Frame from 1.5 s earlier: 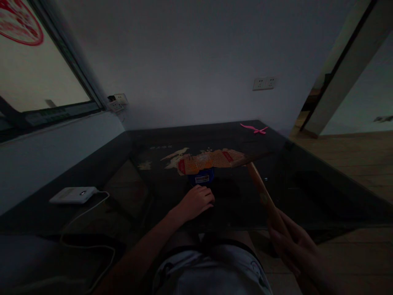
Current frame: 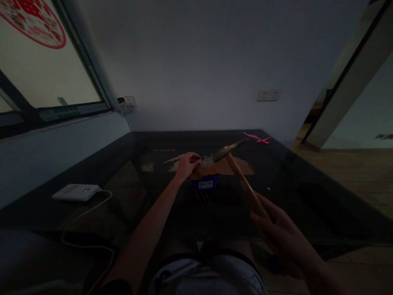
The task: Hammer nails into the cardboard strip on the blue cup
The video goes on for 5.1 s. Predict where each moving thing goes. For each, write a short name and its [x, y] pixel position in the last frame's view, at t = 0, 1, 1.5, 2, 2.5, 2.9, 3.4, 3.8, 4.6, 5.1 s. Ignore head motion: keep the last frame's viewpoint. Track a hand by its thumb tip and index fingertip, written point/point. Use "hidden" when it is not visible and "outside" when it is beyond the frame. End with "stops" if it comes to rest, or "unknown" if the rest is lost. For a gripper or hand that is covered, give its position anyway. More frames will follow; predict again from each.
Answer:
wooden-handled hammer: [245, 184] [224, 164] [226, 162] [224, 163] [223, 169] stops
right hand: [251, 212]/[246, 191] [230, 183]/[221, 169] [231, 183]/[222, 169] [230, 184]/[221, 170] [231, 187]/[221, 173] stops

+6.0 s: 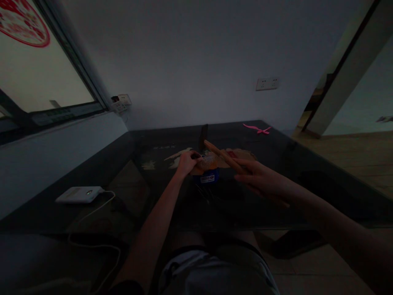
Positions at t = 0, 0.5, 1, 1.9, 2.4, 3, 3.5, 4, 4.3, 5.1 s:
wooden-handled hammer: [227, 158] [229, 160] [230, 161] [232, 166] [231, 165] [221, 158] [222, 157] [221, 162] [222, 158] [226, 157]
right hand: [233, 180]/[224, 165] [235, 179]/[226, 163] [236, 180]/[227, 164] [237, 184]/[231, 169] [235, 182]/[227, 167] [226, 176]/[218, 169] [227, 177]/[218, 166] [228, 180]/[219, 167] [228, 179]/[219, 169] [232, 177]/[222, 164]

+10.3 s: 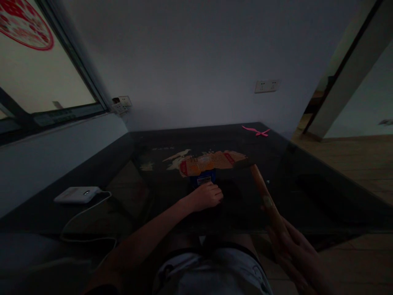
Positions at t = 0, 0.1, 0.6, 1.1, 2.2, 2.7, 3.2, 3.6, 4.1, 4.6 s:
wooden-handled hammer: [268, 203] [270, 202] [253, 186] [237, 173] [224, 152] [223, 154] [223, 158] [224, 159] [222, 163] [223, 162]
small metal nail: hidden hidden [199, 152] [199, 156] [199, 160] stops
left hand: [221, 202]/[220, 201] [222, 201]/[223, 200] [199, 151]/[199, 150] [199, 156]/[199, 154] [200, 159]/[201, 157] stops
right hand: [276, 230]/[264, 212] [279, 224]/[265, 210] [251, 213]/[246, 200] [233, 187]/[230, 179] [227, 169]/[220, 161] [227, 172]/[219, 163] [228, 175]/[220, 167] [228, 177]/[220, 168] stops

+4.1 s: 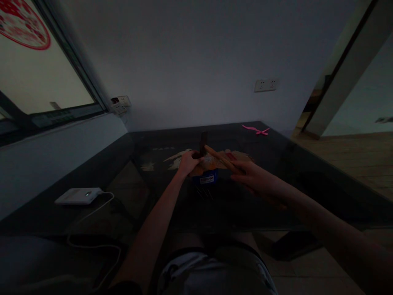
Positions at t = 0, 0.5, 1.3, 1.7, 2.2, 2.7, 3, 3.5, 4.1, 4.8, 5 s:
wooden-handled hammer: [225, 161] [226, 161] [225, 164] [225, 164] [226, 162] [227, 161] [239, 169] [230, 162] [222, 156] [224, 159] [236, 164]
right hand: [232, 177]/[223, 169] [232, 177]/[224, 169] [231, 179]/[223, 173] [232, 178]/[225, 173] [232, 178]/[225, 173] [232, 179]/[226, 172] [243, 187]/[236, 174] [233, 179]/[225, 168] [225, 174]/[219, 169] [227, 177]/[219, 168] [239, 183]/[232, 168]

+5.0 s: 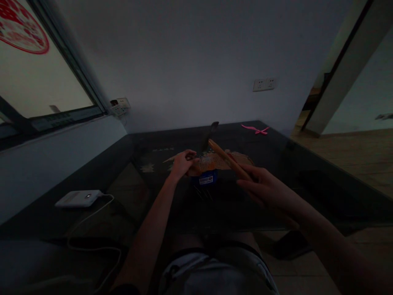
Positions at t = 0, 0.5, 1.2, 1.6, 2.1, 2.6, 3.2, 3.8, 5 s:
wooden-handled hammer: [234, 164] [261, 198] [261, 197] [261, 197] [256, 189] [248, 188] [230, 153] [224, 156] [225, 157]
small metal nail: hidden hidden hidden hidden [198, 150] [202, 155] [203, 156] [200, 159] [201, 158]
left hand: [197, 158]/[196, 154] [200, 198]/[202, 195] [183, 200]/[186, 196] [180, 195]/[184, 194] [197, 152]/[197, 151] [202, 154]/[201, 153] [203, 157]/[202, 155] stops
right hand: [236, 183]/[230, 168] [271, 226]/[261, 206] [268, 224]/[260, 205] [269, 223]/[261, 206] [264, 215]/[256, 198] [253, 208]/[246, 193] [233, 172]/[225, 159] [229, 170]/[220, 163] [231, 175]/[222, 164]

